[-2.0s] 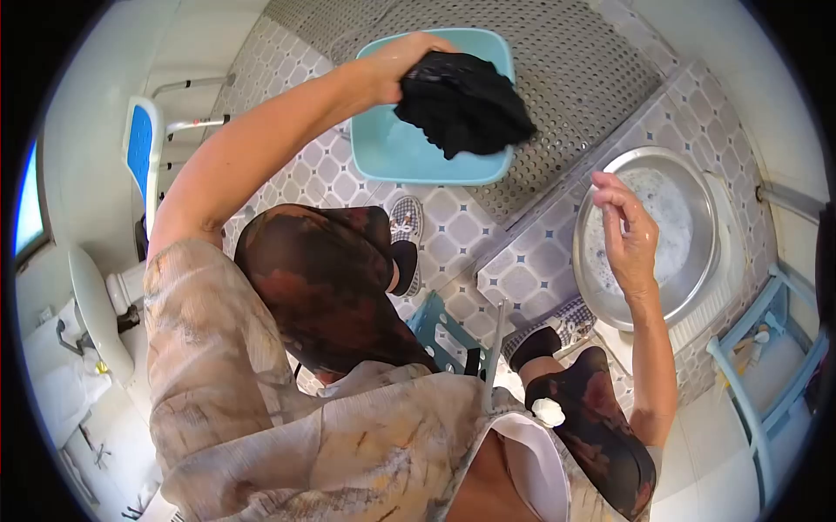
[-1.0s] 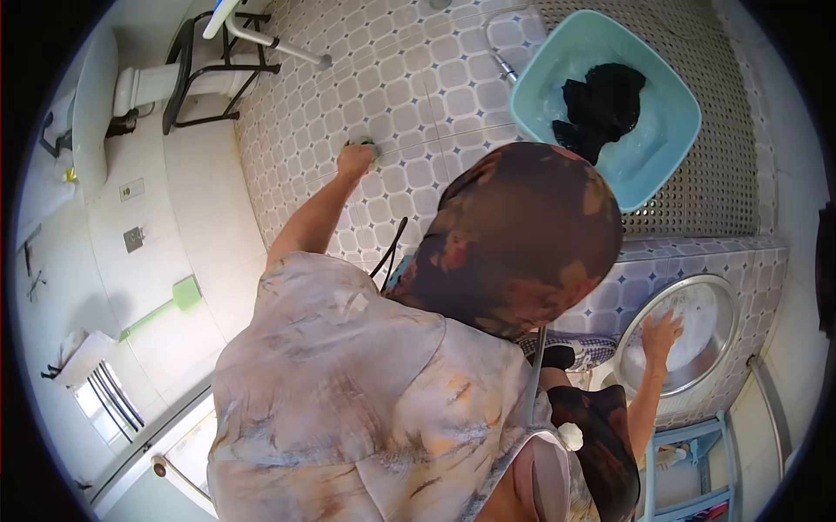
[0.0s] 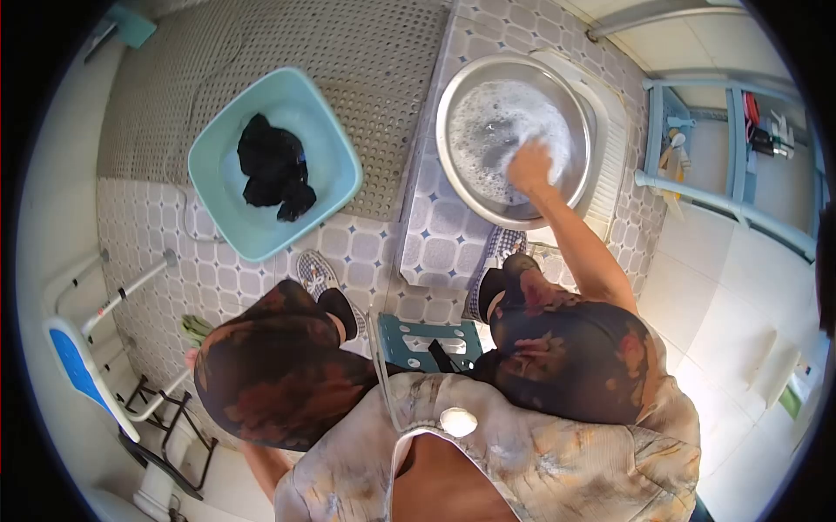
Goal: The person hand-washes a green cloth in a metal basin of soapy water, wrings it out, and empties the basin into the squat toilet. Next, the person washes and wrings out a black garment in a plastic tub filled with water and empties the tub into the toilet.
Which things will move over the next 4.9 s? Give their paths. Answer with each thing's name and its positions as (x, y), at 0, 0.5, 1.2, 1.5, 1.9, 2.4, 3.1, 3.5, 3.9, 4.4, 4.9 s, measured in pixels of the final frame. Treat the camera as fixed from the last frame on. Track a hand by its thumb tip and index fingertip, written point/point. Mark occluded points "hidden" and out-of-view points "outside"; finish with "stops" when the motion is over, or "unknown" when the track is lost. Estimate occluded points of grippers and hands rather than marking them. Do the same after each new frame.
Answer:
green cloth: (197, 329) (492, 117) (503, 134) (502, 123) (505, 119) (488, 148) (520, 133) (522, 121) (503, 131) (494, 130) (510, 147)
left hand: (206, 354)/(196, 349) (461, 136)/(486, 103) (483, 103)/(480, 101) (488, 112)/(472, 91) (495, 111)/(473, 114) (482, 120)/(495, 123) (526, 105)/(516, 111) (493, 119)/(484, 117) (476, 149)/(469, 135) (481, 102)/(498, 117) (512, 114)/(517, 124)
right hand: (512, 156)/(526, 136) (529, 114)/(519, 109) (541, 152)/(528, 124) (522, 142)/(527, 115) (518, 135)/(524, 114) (490, 121)/(493, 123) (542, 110)/(540, 114) (539, 163)/(539, 159) (508, 157)/(512, 119) (501, 145)/(499, 132) (521, 121)/(523, 126)

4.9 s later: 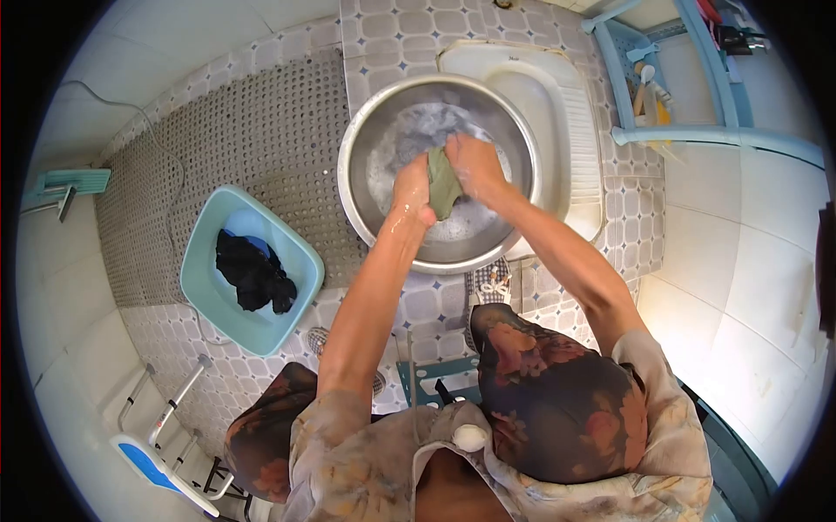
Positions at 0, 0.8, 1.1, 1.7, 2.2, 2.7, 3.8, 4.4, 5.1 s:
green cloth: (441, 183) (424, 161) (412, 175) (414, 194) (431, 165) (436, 175) (426, 159) (420, 157) (412, 156)
left hand: (427, 149)/(440, 154) (395, 171)/(376, 154) (392, 162)/(408, 159) (420, 162)/(434, 162) (397, 153)/(388, 136) (416, 203)/(423, 172) (410, 171)/(379, 148) (412, 165)/(428, 166) (404, 166)/(381, 166)
right hand: (442, 149)/(450, 151) (450, 172)/(444, 135) (414, 187)/(410, 172) (420, 171)/(425, 179) (463, 162)/(473, 143) (455, 209)/(449, 203) (467, 156)/(459, 134) (381, 187)/(394, 189) (455, 186)/(450, 156)

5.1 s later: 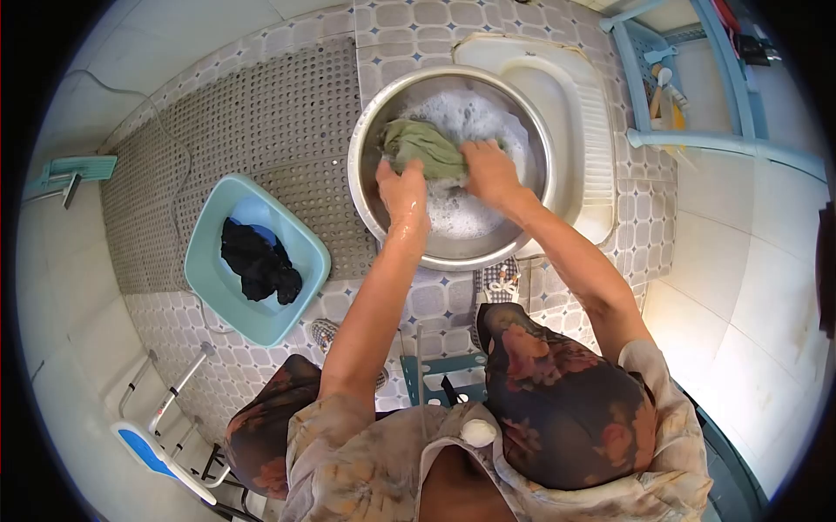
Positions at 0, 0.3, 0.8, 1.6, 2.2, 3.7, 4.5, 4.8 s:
green cloth: (425, 149) (453, 176) (449, 179) (456, 155) (497, 174) (404, 113) (325, 118) (358, 120)
round metal basin: (452, 167) (452, 167) (452, 167) (452, 167) (452, 167) (453, 167) (497, 127) (586, 136)
left hand: (415, 159)/(392, 158) (421, 148)/(446, 153) (452, 165)/(465, 158) (472, 166)/(449, 153) (493, 152)/(514, 139) (420, 134)/(398, 112) (356, 115)/(341, 101) (388, 121)/(373, 108)
right hand: (467, 181)/(463, 150) (479, 188)/(459, 163) (450, 158)/(447, 133) (444, 134)/(440, 120) (522, 112)/(485, 102) (529, 179)/(528, 173) (530, 199)/(520, 191) (545, 174)/(528, 170)

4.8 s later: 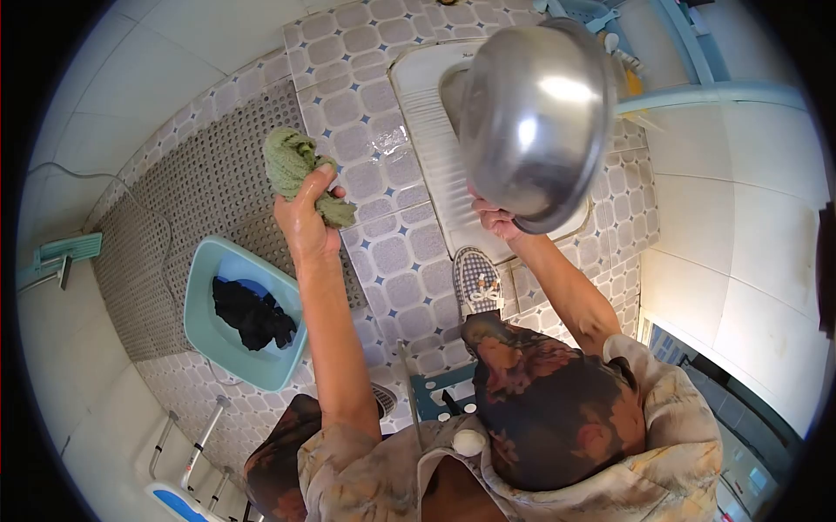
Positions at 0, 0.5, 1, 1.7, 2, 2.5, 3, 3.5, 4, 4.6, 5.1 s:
black garment: (252, 313) (252, 313) (252, 313) (252, 313) (252, 313) (252, 313) (250, 307) (255, 313) (255, 324) (267, 322) (262, 327)
green cloth: (299, 172) (266, 185) (307, 152) (323, 138) stops
round metal basin: (536, 127) (418, 98) (380, 105) (349, 102) (336, 102) stops
left hand: (324, 168)/(311, 156) (290, 173)/(275, 169) (332, 145)/(311, 138) (287, 169)/(274, 138) (191, 325)/(185, 310) (244, 385)/(244, 378) (254, 312)/(233, 317) (250, 347)/(241, 339) (228, 339)/(240, 327) (248, 320)/(251, 314) (225, 344)/(238, 332)
right hand: (501, 175)/(482, 175) (473, 156)/(466, 154) (443, 136)/(442, 141) (427, 123)/(415, 139) (440, 169)/(438, 178) (310, 268)/(326, 264) (248, 302)/(249, 277) (249, 279)/(234, 260) (246, 307)/(227, 296) (221, 307)/(235, 300) (233, 281)/(248, 275)

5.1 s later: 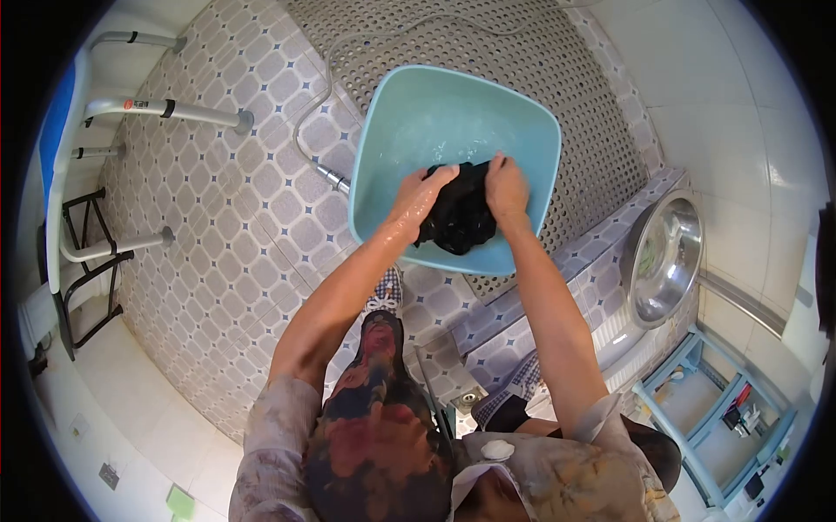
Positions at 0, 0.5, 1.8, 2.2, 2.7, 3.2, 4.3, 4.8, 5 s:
black garment: (458, 206) (444, 185) (450, 213) (449, 189) (452, 191) (454, 211) (460, 181) (445, 201) (452, 200)
left hand: (455, 169)/(451, 174) (406, 159)/(401, 124) (417, 171)/(437, 175) (435, 168)/(429, 130) (425, 137)/(432, 142) (442, 166)/(453, 176) (442, 186)/(434, 179) (420, 148)/(439, 167) (422, 170)/(439, 175)
right hand: (501, 153)/(502, 168) (461, 158)/(471, 148) (424, 169)/(431, 178) (455, 163)/(474, 130) (412, 210)/(420, 189) (465, 150)/(465, 165) (473, 150)/(491, 115) (454, 181)/(450, 156) (396, 222)/(408, 212)

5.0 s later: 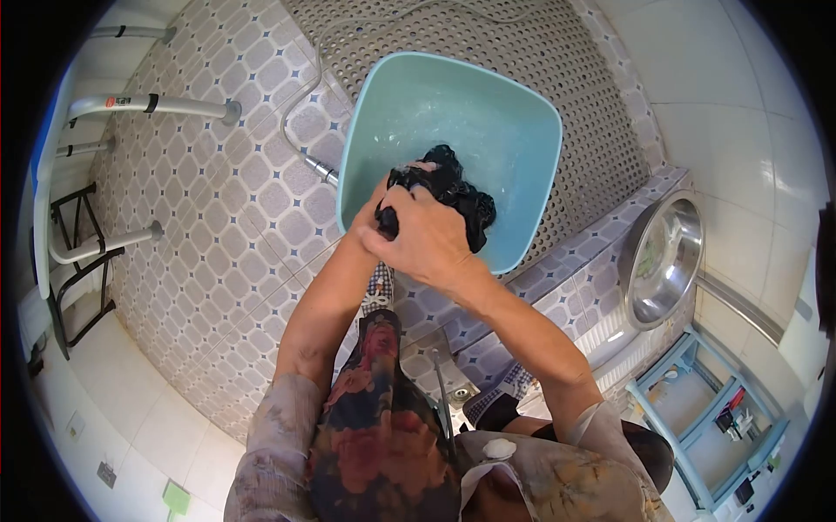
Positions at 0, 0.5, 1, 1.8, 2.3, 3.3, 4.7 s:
black garment: (444, 196) (446, 217) (450, 178) (424, 186) (440, 201) (448, 170) (443, 159)
left hand: (414, 163)/(431, 168) (430, 180)/(444, 187) (416, 158)/(408, 151) (420, 136)/(431, 148) (431, 164)/(441, 172) (428, 182)/(407, 160) (420, 132)/(428, 147)
right hand: (384, 221)/(397, 209) (430, 165)/(436, 179) (502, 143)/(510, 139) (437, 188)/(424, 170) (453, 133)/(455, 147) (450, 156)/(456, 122) (440, 217)/(427, 197)

